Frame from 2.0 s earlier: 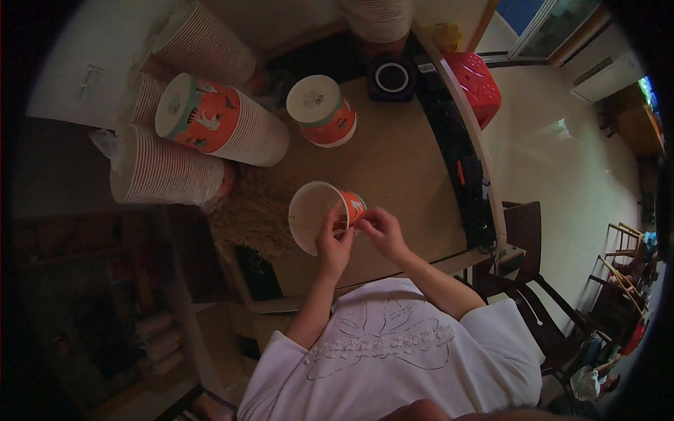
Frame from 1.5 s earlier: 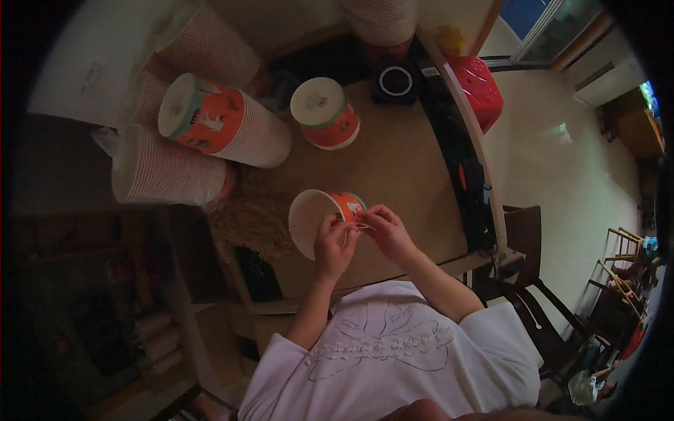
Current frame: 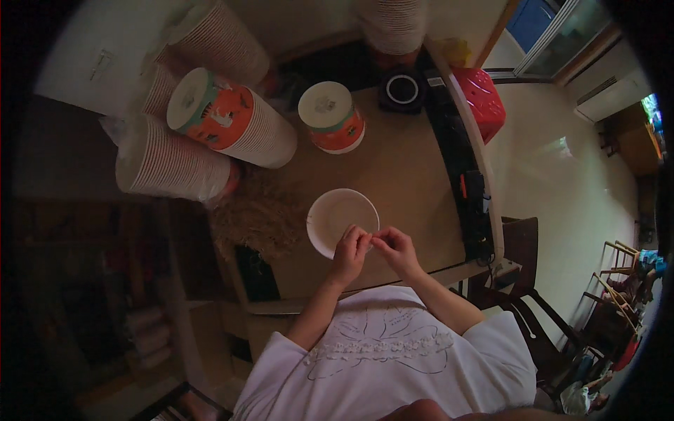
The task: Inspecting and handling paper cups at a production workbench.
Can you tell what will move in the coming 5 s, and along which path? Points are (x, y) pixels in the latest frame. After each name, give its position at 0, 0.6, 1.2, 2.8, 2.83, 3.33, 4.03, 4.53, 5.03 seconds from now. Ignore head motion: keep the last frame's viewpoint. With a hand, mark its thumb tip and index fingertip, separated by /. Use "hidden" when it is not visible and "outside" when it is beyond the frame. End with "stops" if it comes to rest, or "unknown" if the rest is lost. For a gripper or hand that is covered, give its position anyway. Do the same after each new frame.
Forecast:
orange printed paper cup with twine handle: (342, 223) (343, 223) (328, 220) (355, 222) (355, 223) (357, 223) stops
left hand: (368, 236)/(365, 240) (373, 238)/(369, 231) (343, 239)/(342, 228) (385, 229)/(384, 227) (386, 228)/(385, 227) (388, 231)/(382, 230) (391, 222)/(391, 223) (391, 223)/(393, 236) (388, 229)/(388, 239)
right hand: (374, 240)/(374, 239) (383, 235)/(384, 236) (355, 232)/(358, 228) (394, 226)/(392, 223) (396, 226)/(394, 223) (391, 232)/(387, 220) (396, 230)/(398, 223) (402, 228)/(402, 225) (389, 248)/(388, 245)

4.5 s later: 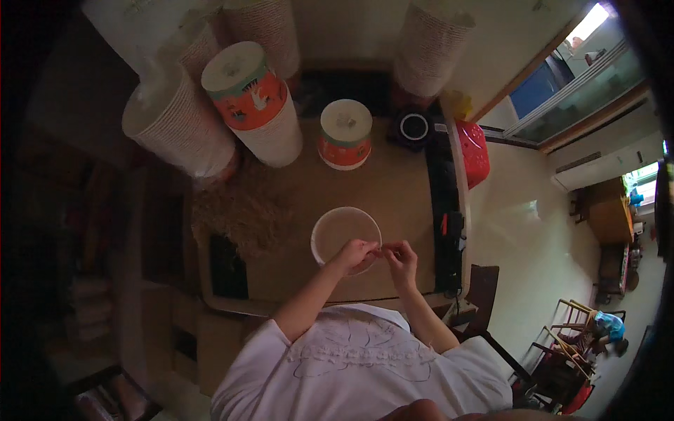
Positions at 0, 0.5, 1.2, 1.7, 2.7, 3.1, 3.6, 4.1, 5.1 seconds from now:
left hand: (375, 244)/(375, 256) (372, 249)/(370, 258) (376, 264)/(379, 260) (377, 260)/(376, 256) (377, 256)/(376, 253) (377, 253)/(376, 249) (377, 254)/(376, 249) (376, 254)/(377, 247) (376, 248)/(376, 246)
right hand: (386, 250)/(386, 247) (371, 266)/(371, 262) (387, 254)/(383, 253) (382, 261)/(379, 259) (381, 259)/(380, 255) (380, 257)/(384, 252) (380, 256)/(383, 252) (381, 254)/(383, 252) (379, 254)/(385, 247)

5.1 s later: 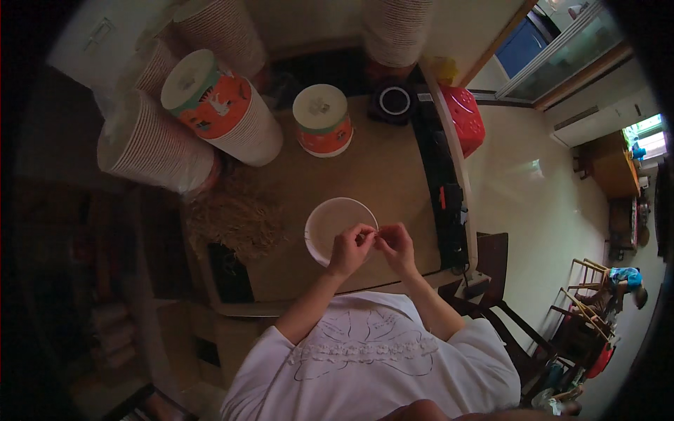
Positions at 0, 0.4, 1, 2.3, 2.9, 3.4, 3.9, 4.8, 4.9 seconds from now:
orange printed paper cup with twine handle: (340, 232) (340, 232) (341, 233) (340, 234) (342, 236) (340, 237) (324, 253) (311, 237) (312, 237)
left hand: (371, 234)/(371, 232) (375, 239)/(374, 233) (371, 242)/(371, 236) (366, 232)/(366, 235) (370, 247)/(369, 246) (371, 254)/(370, 255) (343, 237)/(344, 238) (332, 253)/(334, 253) (332, 252)/(333, 252)
right hand: (377, 240)/(382, 231) (378, 242)/(386, 223) (378, 242)/(382, 228) (376, 240)/(377, 237) (383, 244)/(384, 240) (379, 240)/(379, 238) (362, 244)/(359, 238) (344, 250)/(341, 249) (344, 250)/(341, 248)

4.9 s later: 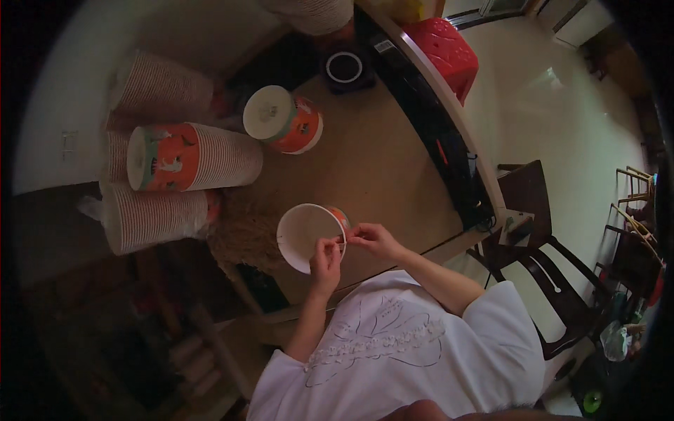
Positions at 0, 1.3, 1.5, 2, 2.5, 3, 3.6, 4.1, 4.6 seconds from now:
left hand: (337, 247)/(338, 247) (338, 260)/(335, 259) (336, 258)/(331, 256) (323, 251)/(318, 248) (317, 247)/(313, 240) (313, 244)/(311, 240) (341, 242)/(335, 240) (357, 246)/(353, 248) (338, 247)/(337, 233)
right hand: (351, 239)/(349, 238) (343, 251)/(339, 248) (345, 248)/(338, 244) (341, 243)/(338, 234) (328, 240)/(327, 230) (334, 240)/(335, 233) (347, 235)/(347, 230) (356, 245)/(354, 237) (362, 237)/(350, 230)

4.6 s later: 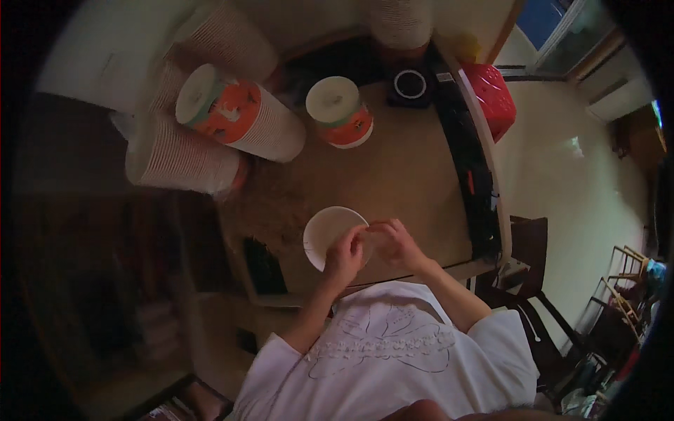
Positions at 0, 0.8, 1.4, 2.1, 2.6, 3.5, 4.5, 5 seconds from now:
orange printed paper cup with twine handle: (337, 239) (347, 245) (315, 51) (324, 95) (333, 108) (328, 118) (318, 127) (317, 127)
left hand: (361, 242)/(363, 229) (314, 228)/(313, 226) (287, 100)/(278, 91) (314, 131)/(300, 120) (316, 143)/(308, 131) (314, 146)/(304, 137) (289, 139)/(294, 135) (291, 139)/(299, 136)
right hand: (383, 240)/(375, 230) (380, 230)/(375, 221) (376, 88)/(371, 71) (369, 119)/(364, 106) (370, 140)/(370, 131) (366, 138)/(364, 137) (355, 146)/(359, 145) (359, 142)/(361, 142)

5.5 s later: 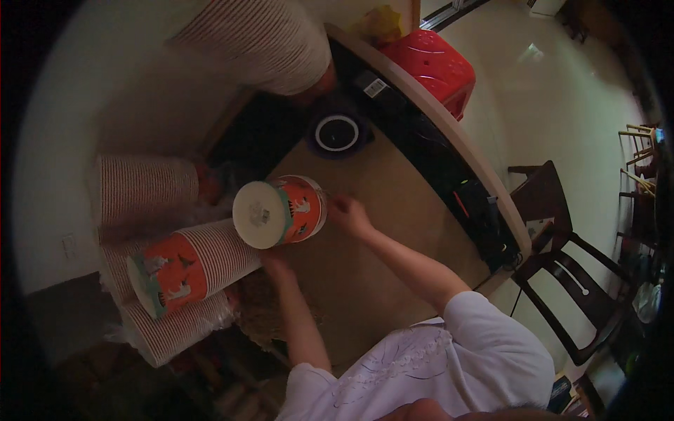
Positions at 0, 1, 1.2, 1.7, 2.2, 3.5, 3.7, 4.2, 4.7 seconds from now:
orange printed paper cup with twine handle: (277, 213) (276, 213) (282, 204) (301, 184) (305, 179) (287, 197) (283, 205) (281, 213) (279, 215)
left hand: (256, 243)/(256, 233) (288, 225)/(282, 208) (269, 240)/(262, 228) (336, 220)/(344, 222) (336, 211)/(342, 219) (321, 228)/(326, 226) (305, 232)/(311, 228) (297, 231)/(304, 227) (291, 233)/(297, 229)
right hand: (328, 207)/(331, 206) (347, 212)/(341, 201) (344, 210)/(339, 203) (345, 203)/(341, 199) (351, 186)/(350, 186) (288, 233)/(257, 221) (295, 230)/(259, 222) stops

